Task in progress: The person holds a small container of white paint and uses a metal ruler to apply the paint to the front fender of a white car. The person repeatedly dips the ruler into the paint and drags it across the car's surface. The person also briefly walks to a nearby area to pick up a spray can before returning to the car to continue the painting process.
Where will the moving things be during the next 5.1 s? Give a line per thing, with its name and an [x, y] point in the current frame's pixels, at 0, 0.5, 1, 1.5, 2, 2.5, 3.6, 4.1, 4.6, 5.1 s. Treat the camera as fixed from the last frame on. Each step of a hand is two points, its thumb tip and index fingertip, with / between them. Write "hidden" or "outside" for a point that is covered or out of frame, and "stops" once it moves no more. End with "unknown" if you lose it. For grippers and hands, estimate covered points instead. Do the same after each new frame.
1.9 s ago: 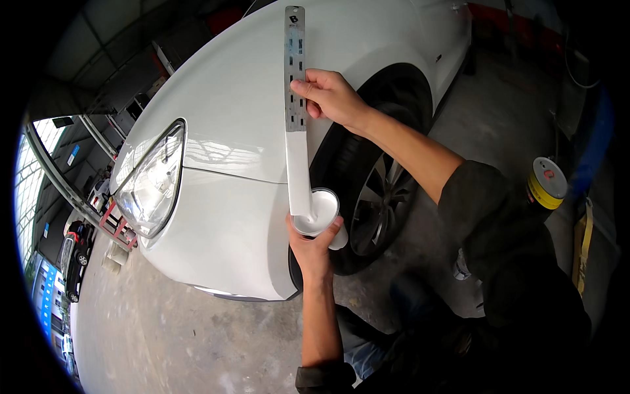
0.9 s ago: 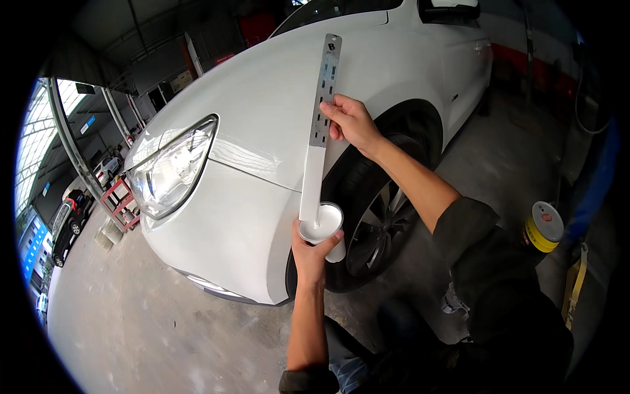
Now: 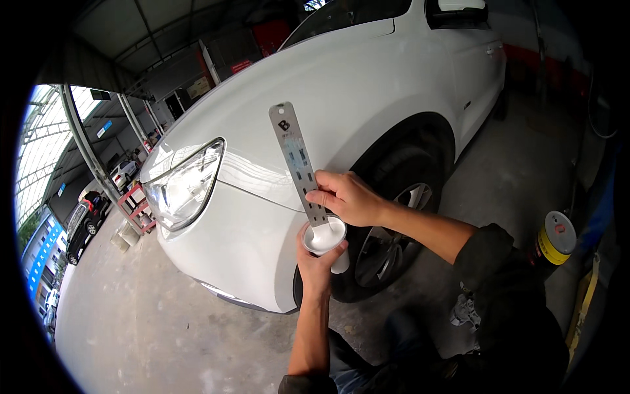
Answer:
small can of white paint: [325, 237] [331, 233] [329, 236] [319, 232] [318, 232] [320, 231] [323, 232] [321, 236] [320, 237] [355, 274]
metal mixing ruler: [307, 189] [326, 189] [329, 153] [315, 145] [311, 160] [314, 176] [317, 146] [314, 146] [308, 177] [329, 229]
left hand: [346, 244]/[318, 222] [350, 243]/[321, 220] [350, 243]/[319, 224] [339, 238]/[316, 225] [336, 237]/[313, 220] [341, 238]/[314, 219] [342, 239]/[317, 223] [339, 244]/[314, 227] [340, 244]/[314, 226] [375, 288]/[349, 259]
right hand: [310, 191]/[325, 189] [322, 184]/[339, 188] [328, 124]/[330, 137] [316, 122]/[319, 134] [310, 159]/[321, 164] [315, 176]/[327, 180] [315, 124]/[322, 135] [313, 129]/[322, 140] [310, 180]/[324, 183] [332, 238]/[339, 238]

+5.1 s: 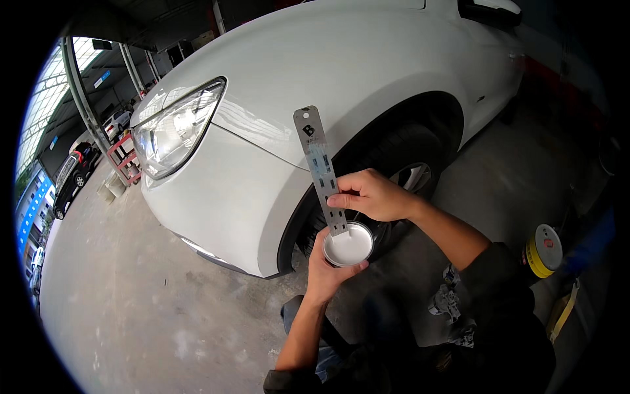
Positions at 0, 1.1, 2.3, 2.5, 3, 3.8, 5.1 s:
small can of white paint: [348, 245] [336, 310] [346, 312] [345, 313] [325, 328] [349, 297] [379, 283]
metal mixing ruler: [328, 192] [288, 266] [290, 274] [288, 275] [261, 305] [305, 253] [363, 209]
tint can with gray pouring lid and blue label: hidden [458, 267] [458, 267] [458, 267] [455, 265] [461, 248] [413, 260]
left hand: [367, 264]/[343, 228] [354, 330]/[325, 282] [367, 331]/[334, 291] [367, 331]/[331, 290] [347, 336]/[305, 302] [367, 317]/[343, 280] [394, 302]/[368, 265]
right hand: [330, 202]/[337, 203] [462, 350]/[455, 357] [475, 341]/[471, 345] [473, 346]/[477, 347] [458, 281]/[458, 292] [479, 226]/[486, 234] [449, 254]/[465, 220]

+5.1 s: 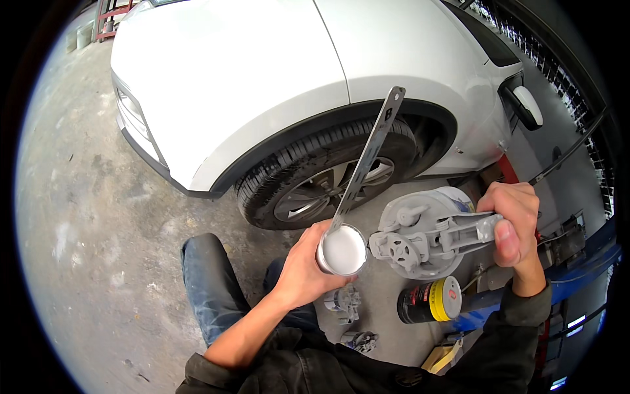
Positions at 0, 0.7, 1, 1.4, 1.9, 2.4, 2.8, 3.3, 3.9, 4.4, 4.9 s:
small can of white paint: [343, 250] [343, 248] [343, 248] [343, 247] [344, 246] [343, 246] [346, 247] [345, 248] [315, 257] [292, 274] [310, 268]
metal mixing ruler: [364, 165] [364, 164] [363, 163] [362, 161] [360, 162] [358, 164] [366, 166] [369, 168] [306, 188] [243, 209] [275, 197]
tint can with gray pouring lid and blue label: [428, 232] [425, 227] [426, 226] [423, 222] [423, 221] [423, 215] [421, 218] [413, 221] [407, 245] [339, 263] [341, 265]
right hand: [495, 230]/[491, 215] [495, 228]/[493, 210] [497, 224]/[494, 208] [490, 236]/[494, 207] [477, 253]/[490, 207] [479, 240]/[481, 204] [455, 248]/[474, 206] [433, 262]/[466, 214] [461, 214]/[445, 225] [333, 263]/[326, 268] [366, 215]/[362, 208]

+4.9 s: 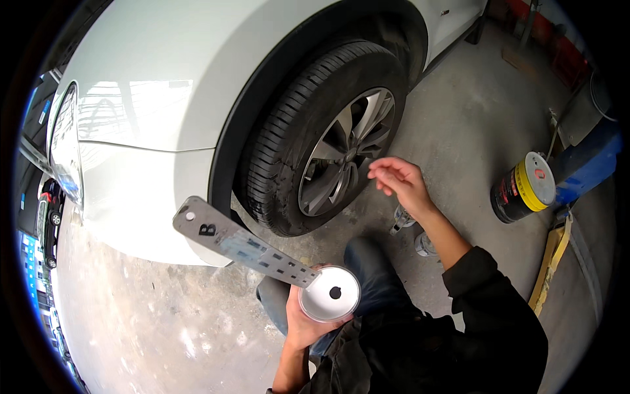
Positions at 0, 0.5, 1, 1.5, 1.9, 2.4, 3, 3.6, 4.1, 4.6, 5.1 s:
small can of white paint: [330, 294] [335, 286] [326, 284] [324, 286] [320, 284] [322, 276] [320, 282] [316, 278] [315, 280] [309, 280] [303, 281]
metal mixing ruler: [258, 254] [280, 227] [327, 301] [333, 266] [339, 235] [348, 269] [330, 268] [331, 235] [325, 250] [316, 247] [319, 218]
left hand: [356, 318]/[320, 268] [358, 306]/[324, 265] [350, 302]/[311, 264] [348, 304]/[308, 265] [348, 300]/[305, 263] [348, 294]/[306, 255] [348, 301]/[303, 259] [347, 297]/[298, 253] [344, 300]/[296, 259] [340, 301]/[290, 258] [333, 300]/[283, 259]
right hand: [381, 178]/[374, 172] [292, 266]/[302, 252] [307, 333]/[303, 310] [308, 308]/[306, 302] [324, 269]/[327, 255] [367, 317]/[379, 191] [318, 290]/[327, 270] [326, 267]/[335, 258] [317, 274]/[326, 261] [311, 272]/[320, 256] [312, 246]/[317, 237]

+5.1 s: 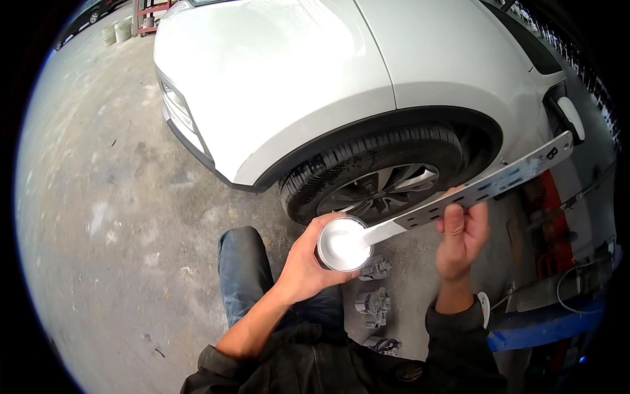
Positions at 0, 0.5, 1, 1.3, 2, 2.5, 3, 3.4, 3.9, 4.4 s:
small can of white paint: [345, 244] [348, 247] [347, 249] [346, 250] [348, 250] [363, 245] [383, 234] [389, 219] [388, 191] [383, 151]
metal mixing ruler: [453, 200] [420, 205] [413, 223] [411, 216] [419, 208] [451, 204] [431, 156] [454, 173] [479, 126] [455, 89]
left hand: [357, 274]/[344, 217] [359, 277]/[347, 219] [358, 280]/[347, 222] [359, 280]/[347, 222] [354, 282]/[351, 224] [363, 284]/[372, 220] [377, 271]/[396, 209] [395, 252]/[396, 196] [399, 223]/[391, 167] [393, 183]/[386, 131]
right hand: [436, 211]/[428, 211] [394, 231]/[390, 225] [384, 240]/[380, 230] [386, 234]/[390, 227] [388, 229]/[388, 220] [413, 226]/[415, 215] [422, 193]/[428, 193] [447, 188]/[448, 190] [467, 134]/[462, 141] [445, 103]/[449, 120]

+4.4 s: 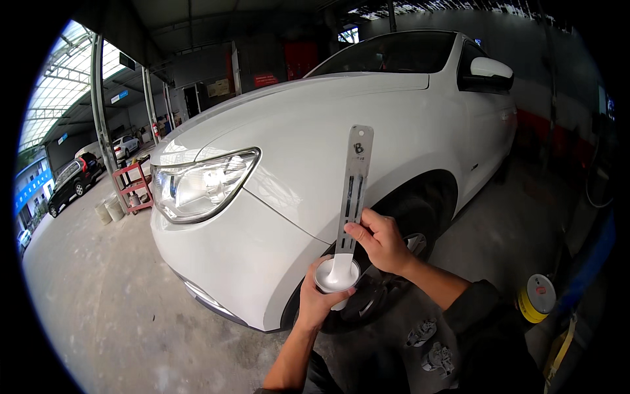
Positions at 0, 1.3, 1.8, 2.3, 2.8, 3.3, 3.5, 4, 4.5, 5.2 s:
small can of white paint: [337, 275] [329, 267] stops
metal mixing ruler: [351, 207] [354, 193] [345, 200] [352, 180] [347, 177] [334, 194] [326, 212] [340, 205] [346, 194] [334, 213]
left hand: [354, 291]/[334, 258] [350, 280]/[326, 251] [352, 279]/[329, 251] [349, 281]/[325, 251] [345, 280]/[322, 253] [344, 280]/[321, 251] [346, 279]/[325, 251] stops
right hand: [348, 226]/[361, 230] [347, 204]/[361, 213] [342, 212]/[356, 220] [355, 162]/[365, 180] [352, 158]/[351, 173] [331, 215]/[348, 221] [328, 225]/[347, 231] [339, 214]/[355, 223] [339, 208]/[357, 219] [335, 221]/[352, 231]

